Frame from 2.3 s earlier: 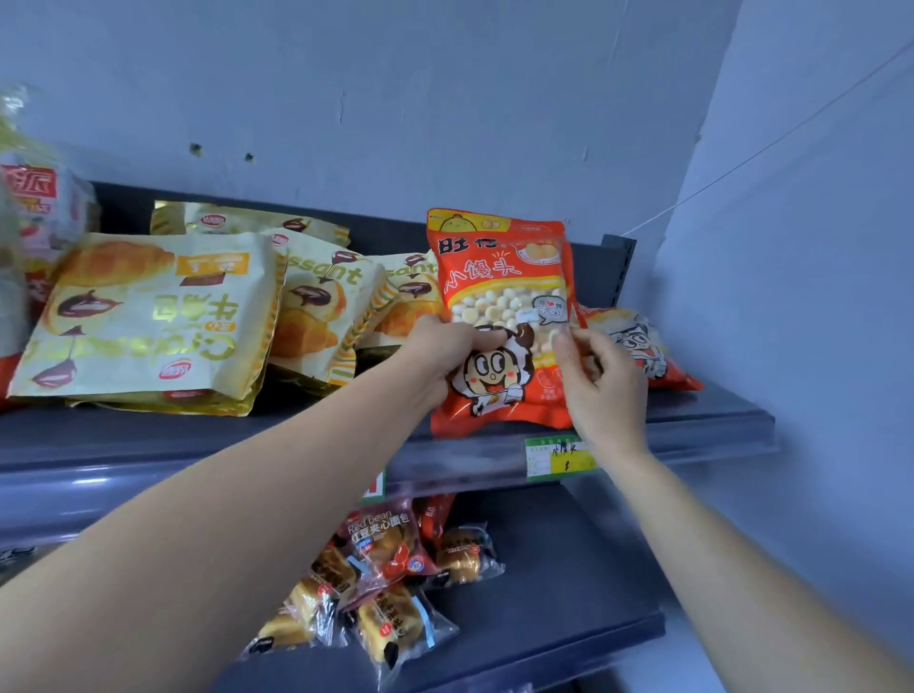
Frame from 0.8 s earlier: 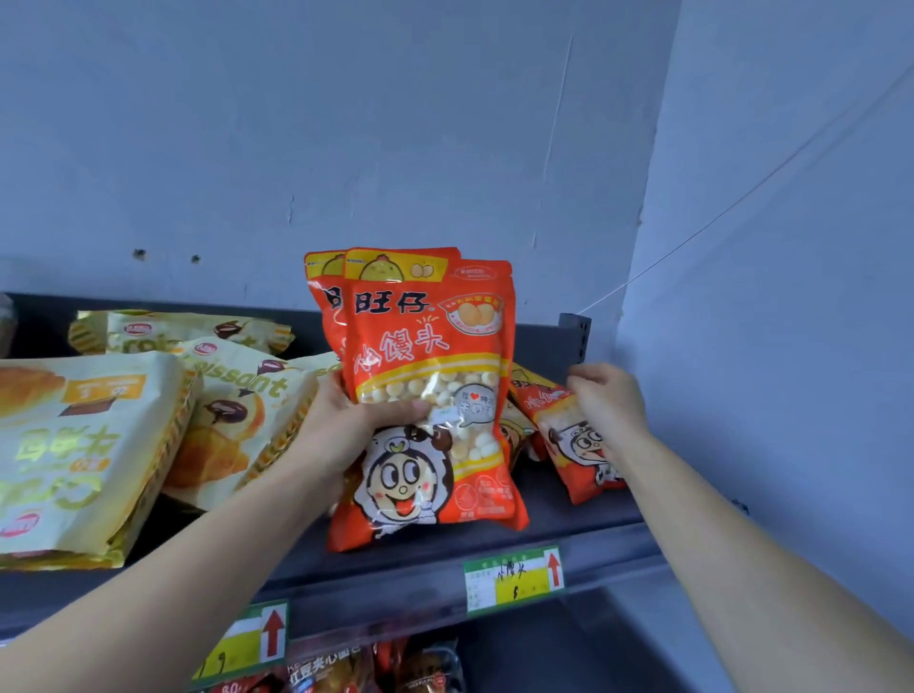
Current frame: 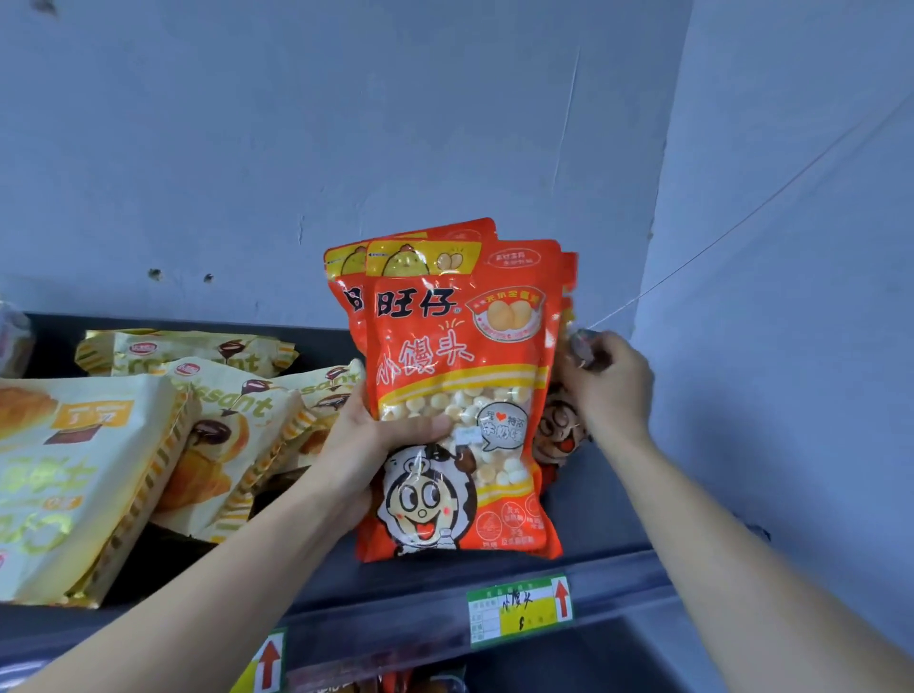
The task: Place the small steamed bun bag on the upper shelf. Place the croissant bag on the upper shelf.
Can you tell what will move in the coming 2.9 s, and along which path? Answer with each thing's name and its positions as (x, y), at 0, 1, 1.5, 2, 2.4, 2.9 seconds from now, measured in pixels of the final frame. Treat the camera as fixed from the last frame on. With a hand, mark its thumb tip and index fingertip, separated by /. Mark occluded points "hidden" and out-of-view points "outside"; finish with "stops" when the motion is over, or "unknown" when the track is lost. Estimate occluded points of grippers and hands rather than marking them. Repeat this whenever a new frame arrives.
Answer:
red steamed bun snack bags: (457, 397) (476, 402) (483, 431) (479, 415) (467, 414) (477, 409)
red steamed bun snack bag: (560, 386) (548, 459) hidden hidden hidden hidden
left hand: (458, 445)/(428, 384) (451, 436)/(435, 373) (454, 460)/(443, 400) (470, 452)/(435, 385) (459, 436)/(427, 382) (470, 429)/(429, 376)
right hand: (555, 347)/(577, 365) (519, 394)/(513, 405) (527, 411)/(532, 426) (520, 370)/(518, 370) (500, 378)/(500, 373) (512, 382)/(512, 387)

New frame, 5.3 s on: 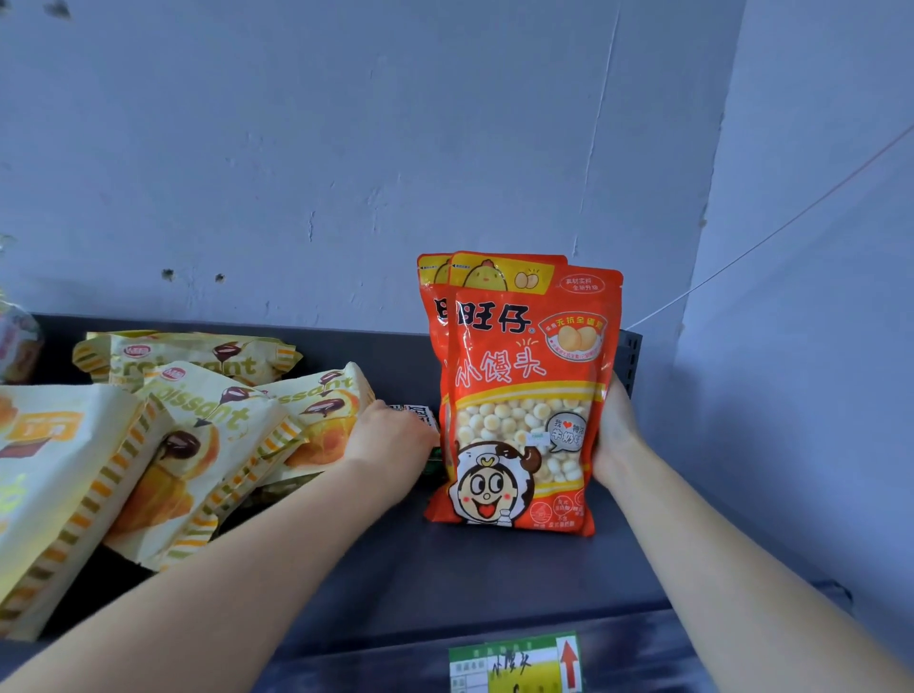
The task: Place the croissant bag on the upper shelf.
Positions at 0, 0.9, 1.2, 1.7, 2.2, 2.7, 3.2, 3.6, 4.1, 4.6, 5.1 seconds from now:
red steamed bun snack bags: (524, 393) (514, 404) (505, 404) stops
green and white cookie bag: (421, 429) (402, 397) (378, 443) outside outside outside outside outside outside stops
left hand: (417, 428)/(424, 434) (371, 342)/(368, 361) (345, 393)/(373, 408) outside outside outside outside outside outside outside (415, 538)/(409, 518)
right hand: (591, 351)/(548, 368) (522, 358)/(575, 350) (337, 433)/(381, 398) (65, 634)/(142, 536) outside outside outside outside outside outside (515, 511)/(537, 477)

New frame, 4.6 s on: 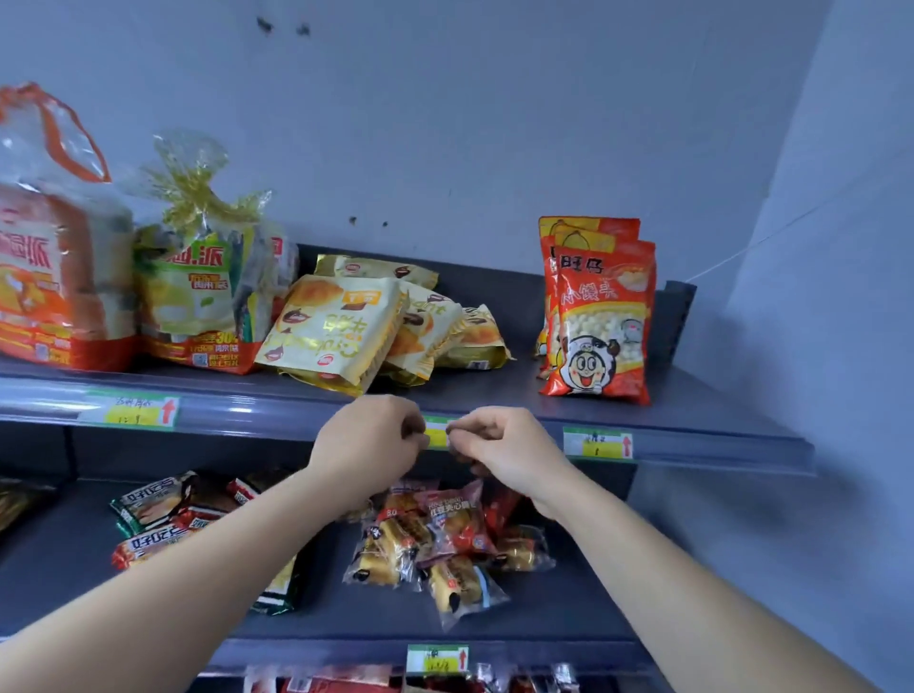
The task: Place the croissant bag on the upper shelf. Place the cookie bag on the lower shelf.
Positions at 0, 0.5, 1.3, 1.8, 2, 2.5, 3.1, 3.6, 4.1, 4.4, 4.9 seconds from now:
red steamed bun snack bags: (600, 314) (595, 317) (598, 307) (590, 312) (586, 315) (578, 316) (582, 313) stops
cream and gold croissant bag: (333, 332) (333, 332) (333, 332) (333, 332) (333, 332) (333, 332) (333, 332) (333, 332) (321, 339) (340, 346) (381, 340)
cream and gold croissant bag: (421, 332) (421, 332) (421, 332) (421, 332) (421, 332) (421, 332) (421, 332) (421, 332) (416, 331) (419, 333) (449, 333)
left hand: (426, 429)/(425, 428) (549, 368)/(542, 363) (566, 358)/(557, 344) (586, 352)/(557, 318) (588, 352)/(555, 319) (586, 352)/(544, 310) (576, 342)/(531, 299) (456, 319)/(447, 286) (392, 330)/(400, 270) (401, 302)/(399, 282) (434, 309)/(429, 285)
right hand: (449, 436)/(443, 435) (601, 366)/(614, 353) (591, 354)/(607, 335) (649, 298)/(615, 312) (655, 284)/(599, 298) (650, 285)/(589, 298) (644, 255)/(638, 263) (487, 295)/(490, 283) (434, 320)/(446, 306) (436, 322)/(449, 316) (463, 313)/(468, 309)

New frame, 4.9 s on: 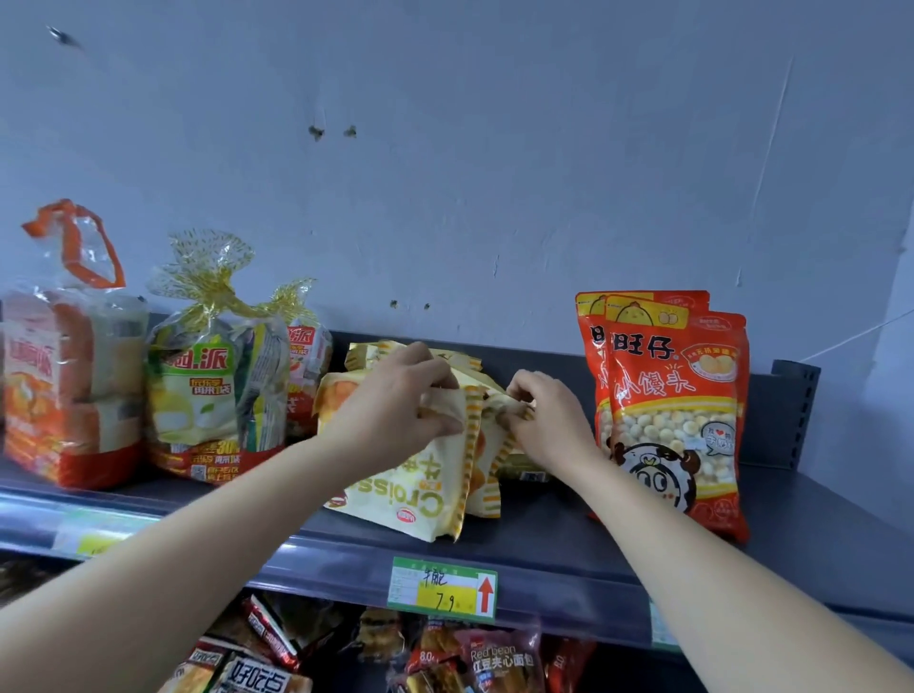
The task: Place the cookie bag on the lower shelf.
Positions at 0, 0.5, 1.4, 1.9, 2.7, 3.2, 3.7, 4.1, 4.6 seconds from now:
cream and gold croissant bag: (400, 454) (337, 451) (341, 403) (329, 427) (357, 460) (357, 449) (358, 451) (372, 454) (380, 447)
cream and gold croissant bag: (488, 443) (454, 445) (403, 482) (439, 438) (456, 448) (452, 445) (450, 462) (453, 457) hidden
cream and gold croissant bag: (526, 464) (526, 464) (526, 464) (526, 464) (526, 464) (527, 452) (513, 416) (454, 380) (471, 373)
left hand: (464, 418)/(459, 387) (404, 399)/(384, 383) (339, 416)/(254, 315) (345, 390)/(356, 400) (407, 440)/(418, 356) (414, 434)/(421, 371) (417, 438)/(421, 379) (430, 438)/(422, 380) (416, 460)/(448, 350)
right hand: (507, 414)/(512, 412) (466, 402)/(468, 400) (409, 454)/(426, 389) (470, 400)/(478, 384) (485, 395)/(481, 398) (500, 430)/(535, 406) (515, 384)/(532, 375) (455, 380)/(470, 369) (471, 370)/(484, 380)

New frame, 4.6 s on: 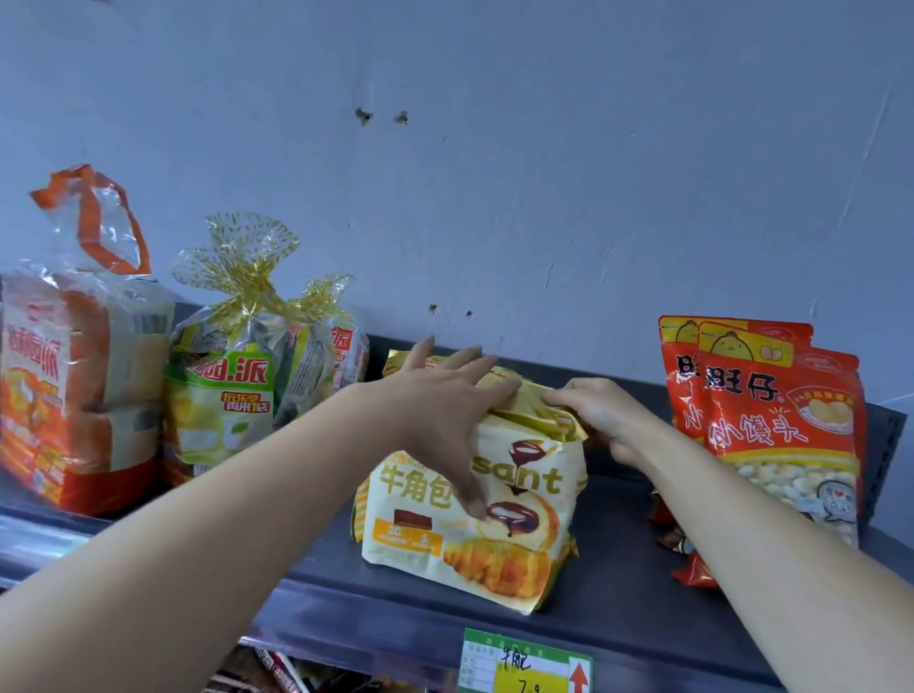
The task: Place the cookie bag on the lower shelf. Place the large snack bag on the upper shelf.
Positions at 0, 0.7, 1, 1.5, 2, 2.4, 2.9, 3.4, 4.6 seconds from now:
cream and gold croissant bag: (471, 503) (468, 486) (485, 488) (546, 476) (534, 483) (530, 482) (529, 485) (528, 509) (267, 402)
cream and gold croissant bag: (428, 364) (452, 371) (505, 371) (495, 371) (516, 379) (512, 379) (517, 380) (486, 383) (486, 383)
left hand: (490, 507)/(521, 373) (493, 514)/(508, 382) (505, 515)/(518, 386) (569, 492)/(545, 413) (483, 486)/(488, 375) (490, 456)/(443, 345) (495, 455)/(486, 406) (430, 434)/(407, 377) (47, 236)/(31, 180)
right hand: (537, 395)/(553, 408) (494, 368)/(479, 370) (543, 366)/(531, 369) (513, 357)/(538, 383) (583, 400)/(540, 374) (579, 490)/(571, 395) (586, 480)/(593, 400) (505, 437)/(522, 368) (281, 398)/(310, 399)

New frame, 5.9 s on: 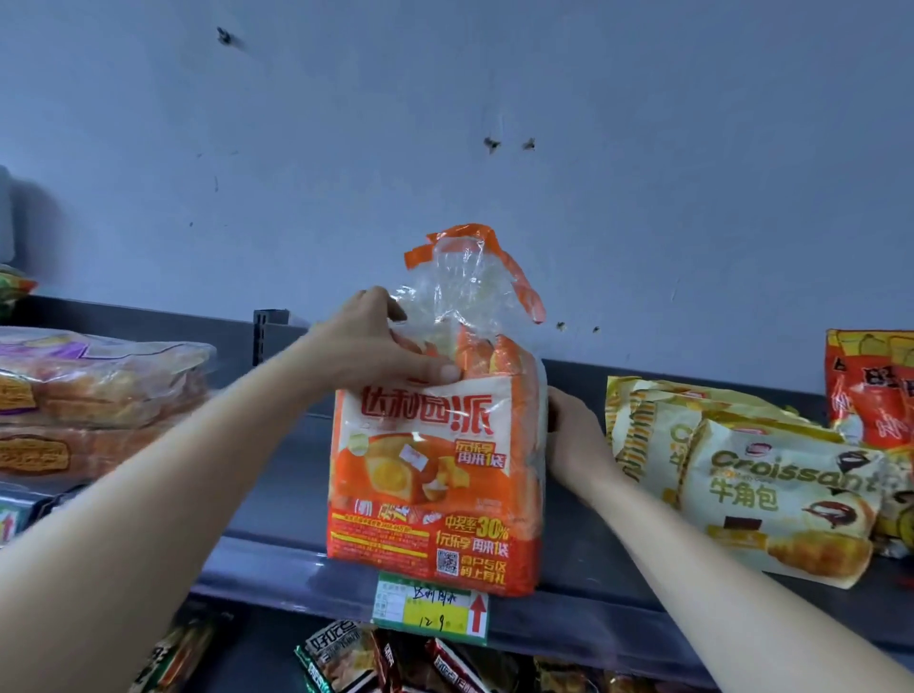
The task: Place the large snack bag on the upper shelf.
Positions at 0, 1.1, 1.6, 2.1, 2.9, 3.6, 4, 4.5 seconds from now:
large orange pie snack bag: (436, 457) (418, 452) (460, 432) (460, 434) (468, 429) (449, 438) (460, 442) (465, 434)
left hand: (467, 381)/(410, 319) (421, 420)/(416, 338) (470, 407)/(454, 330) (448, 436)/(444, 397) (459, 372)/(433, 291) (445, 401)/(434, 332) (456, 398)/(445, 328) (459, 391)/(421, 307)
right hand: (512, 412)/(506, 412) (483, 367)/(493, 357) (518, 391)/(529, 381) (557, 352)/(518, 377) (537, 292)/(508, 305) (495, 317)/(492, 333) (475, 337)/(476, 349) (557, 291)/(546, 294)

